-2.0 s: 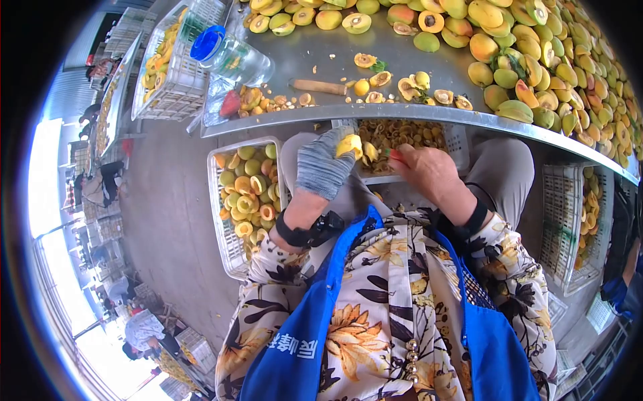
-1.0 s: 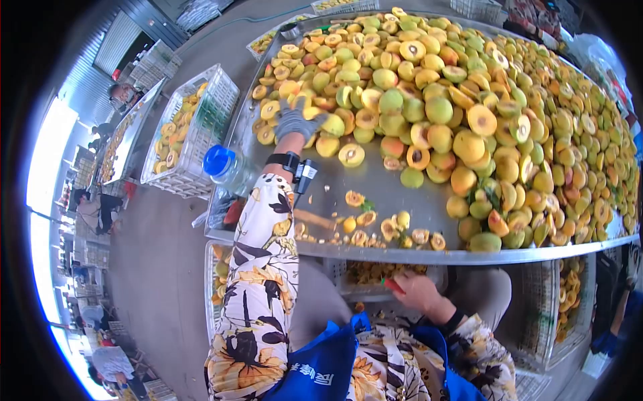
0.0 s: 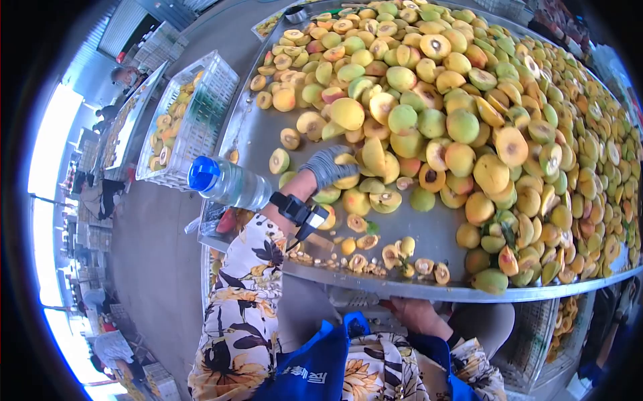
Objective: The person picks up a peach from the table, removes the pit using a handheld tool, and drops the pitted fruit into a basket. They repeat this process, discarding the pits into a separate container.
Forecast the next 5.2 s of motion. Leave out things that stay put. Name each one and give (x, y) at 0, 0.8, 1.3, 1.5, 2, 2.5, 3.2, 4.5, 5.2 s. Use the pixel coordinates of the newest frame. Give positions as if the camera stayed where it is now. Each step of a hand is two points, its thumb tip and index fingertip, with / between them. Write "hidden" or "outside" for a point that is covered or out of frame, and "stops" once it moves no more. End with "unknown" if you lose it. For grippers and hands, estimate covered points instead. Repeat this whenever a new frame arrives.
red-handled pitting tool: (386, 304) (416, 320) (378, 331) (391, 327) (370, 339) (362, 341) (358, 333) (356, 326) (373, 320)
yellow peach half: (345, 171) (386, 318) (350, 308) (351, 311) (358, 307) (354, 323) (355, 309) (349, 309) (350, 322)
bunch of peach halves: (309, 165) (311, 181) stops
left hand: (355, 168)/(347, 150) (353, 299)/(383, 287) (322, 290)/(343, 284) (325, 292)/(343, 284) (336, 300)/(352, 284) (361, 323)/(372, 308) (351, 298)/(355, 286) (333, 296)/(347, 285) (339, 279)/(369, 288)
right hand: (389, 306)/(391, 292) (387, 327)/(410, 301) (366, 343)/(381, 322) (377, 338)/(388, 321) (361, 349)/(372, 340) (360, 350)/(366, 338) (349, 345)/(353, 335) (347, 342)/(346, 335) (353, 331)/(369, 312)

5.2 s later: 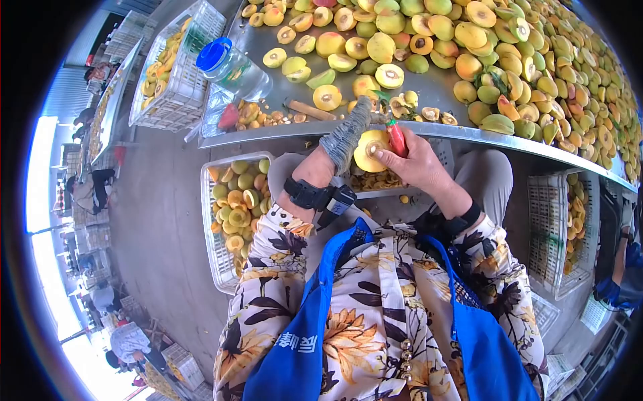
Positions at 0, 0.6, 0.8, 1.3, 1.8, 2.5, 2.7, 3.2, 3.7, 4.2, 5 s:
red-handled pitting tool: (397, 138) (386, 156) (384, 162) (383, 163) (380, 173) (383, 170) (378, 172) (369, 174) (402, 153) (400, 157) (393, 126)
yellow peach half: (373, 150) (356, 135) (361, 142) (364, 140) (367, 149) (366, 148) (366, 145) (365, 147) (348, 137) (242, 193) hidden
yellow peach half: (327, 97) (327, 97) (327, 97) (327, 97) (327, 97) (327, 97) (327, 97) (327, 97) (327, 97) (327, 97) (366, 111)
left hand: (355, 95)/(385, 117) (329, 117)/(346, 114) (337, 118)/(353, 116) (341, 128)/(351, 121) (356, 124)/(362, 125) (353, 126)/(356, 122) (355, 118)/(364, 119) (364, 133)/(377, 136) (341, 123)/(342, 116) (249, 186)/(245, 181) (367, 96)/(358, 97)
right hand: (379, 148)/(390, 138) (378, 164)/(388, 144) (377, 173)/(387, 156) (379, 175)/(389, 163) (382, 182)/(387, 175) (381, 182)/(390, 171) (378, 185)/(381, 179) (366, 203)/(360, 197) (388, 163)/(391, 156) (391, 169)/(398, 157) (376, 140)/(397, 111)

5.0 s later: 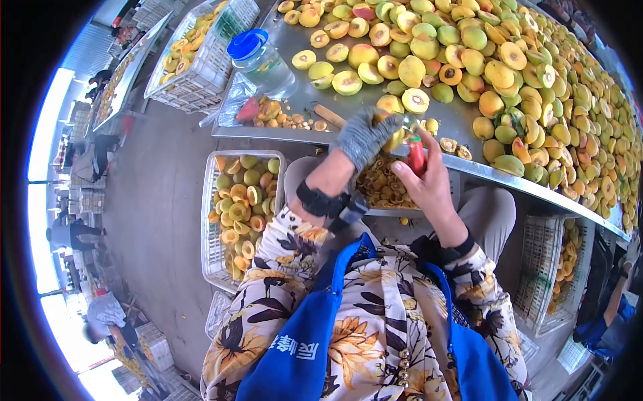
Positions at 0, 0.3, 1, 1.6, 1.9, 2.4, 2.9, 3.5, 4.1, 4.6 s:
red-handled pitting tool: (416, 154) (426, 148) (410, 159) (387, 186) (389, 190) (388, 196) (391, 186) (385, 188) (403, 164) (395, 186)
yellow peach half: (391, 133) (396, 146) (382, 170) (363, 163) (371, 166) (379, 170) (378, 160) (373, 164) (383, 177) (375, 162)
left hand: (395, 120)/(385, 118) (372, 146)/(385, 142) (364, 142)/(382, 139) (331, 138)/(358, 142) (342, 138)/(370, 143) (362, 145)/(378, 143) (375, 133)/(388, 149) (370, 131)/(383, 140) (375, 156)/(387, 151) (367, 152)/(371, 142)
right hand: (398, 165)/(421, 140) (409, 149)/(400, 151) (382, 174)/(395, 163) (384, 193)/(393, 183) (388, 200)/(396, 191) (388, 209)/(395, 198) (388, 201)/(391, 190) (383, 200)/(384, 189) (388, 181)/(398, 158) (388, 196)/(398, 179)

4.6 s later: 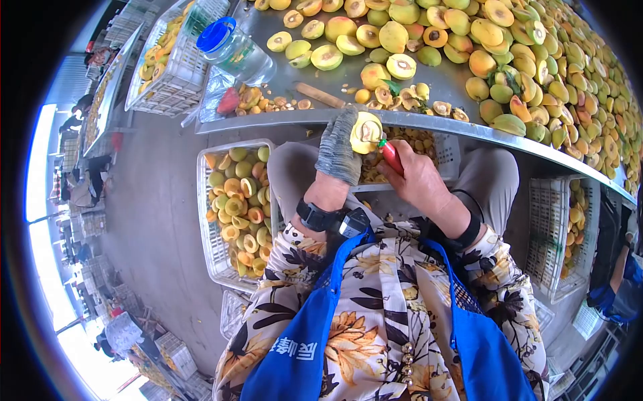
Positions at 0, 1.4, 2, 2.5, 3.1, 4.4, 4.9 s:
red-handled pitting tool: (390, 155) (380, 160) (372, 171) (371, 167) (371, 168) (395, 151) (399, 170)
yellow peach half: (365, 132) (365, 136) (361, 141) (364, 138) (366, 142) (344, 139) (227, 198)
left hand: (355, 124)/(358, 113) (359, 107)/(369, 115) (353, 118)/(360, 120) (344, 112)/(357, 112) (361, 110)/(369, 112) (320, 111)/(342, 114) (236, 188)/(229, 190)
right hand: (384, 168)/(392, 148) (379, 176)/(373, 168) (369, 192)/(368, 186) (369, 187)/(366, 179) (371, 198)/(361, 190) (384, 182)/(373, 169) (401, 179)/(402, 168)

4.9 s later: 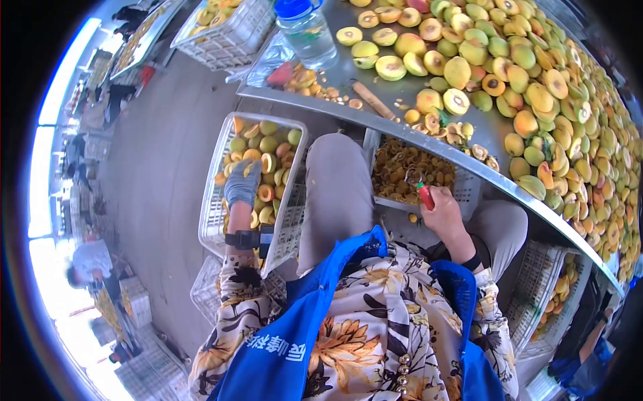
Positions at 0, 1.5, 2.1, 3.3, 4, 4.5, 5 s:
red-handled pitting tool: (425, 195) (435, 183) (438, 176) (443, 180) (428, 194) (425, 183) (421, 190)
yellow-orange peach half: (429, 101) (427, 151) (421, 148) (418, 145) (425, 164) (422, 155) (417, 163)
left hand: (263, 160)/(254, 160) (427, 146)/(434, 133) (422, 128)/(426, 131) (412, 110)/(424, 121) (438, 147)/(442, 147) (428, 133)/(433, 134) (426, 153)/(431, 145)
right hand: (424, 204)/(428, 195) (430, 191)/(437, 183) (428, 186)/(437, 174) (433, 186)/(448, 175) (425, 203)/(431, 194) (414, 199)/(417, 193) (409, 214)/(406, 205)

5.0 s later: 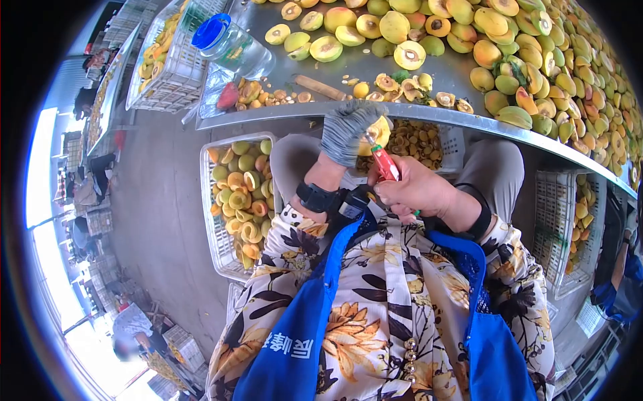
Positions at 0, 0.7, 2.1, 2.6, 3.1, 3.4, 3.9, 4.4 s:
red-handled pitting tool: (384, 162) (377, 169) (445, 152) (458, 107) (407, 139) (407, 150) (397, 152) (404, 151)
pale yellow peach half: (409, 55) (409, 55) (415, 50) (427, 100) (382, 108) (400, 111) (388, 118) (389, 122)
left hand: (379, 122)/(382, 111) (364, 113)/(376, 116) (424, 65)/(413, 41) (432, 116)/(425, 68) (360, 90)/(372, 86) (386, 95)/(394, 92) (378, 91)/(387, 94) (372, 97)/(382, 94)
right hand: (379, 191)/(374, 183) (373, 197)/(363, 189) (434, 167)/(444, 145) (433, 114)/(431, 105) (399, 153)/(411, 133) (400, 164)/(412, 155) (393, 169)/(398, 152) (398, 166)/(404, 152)

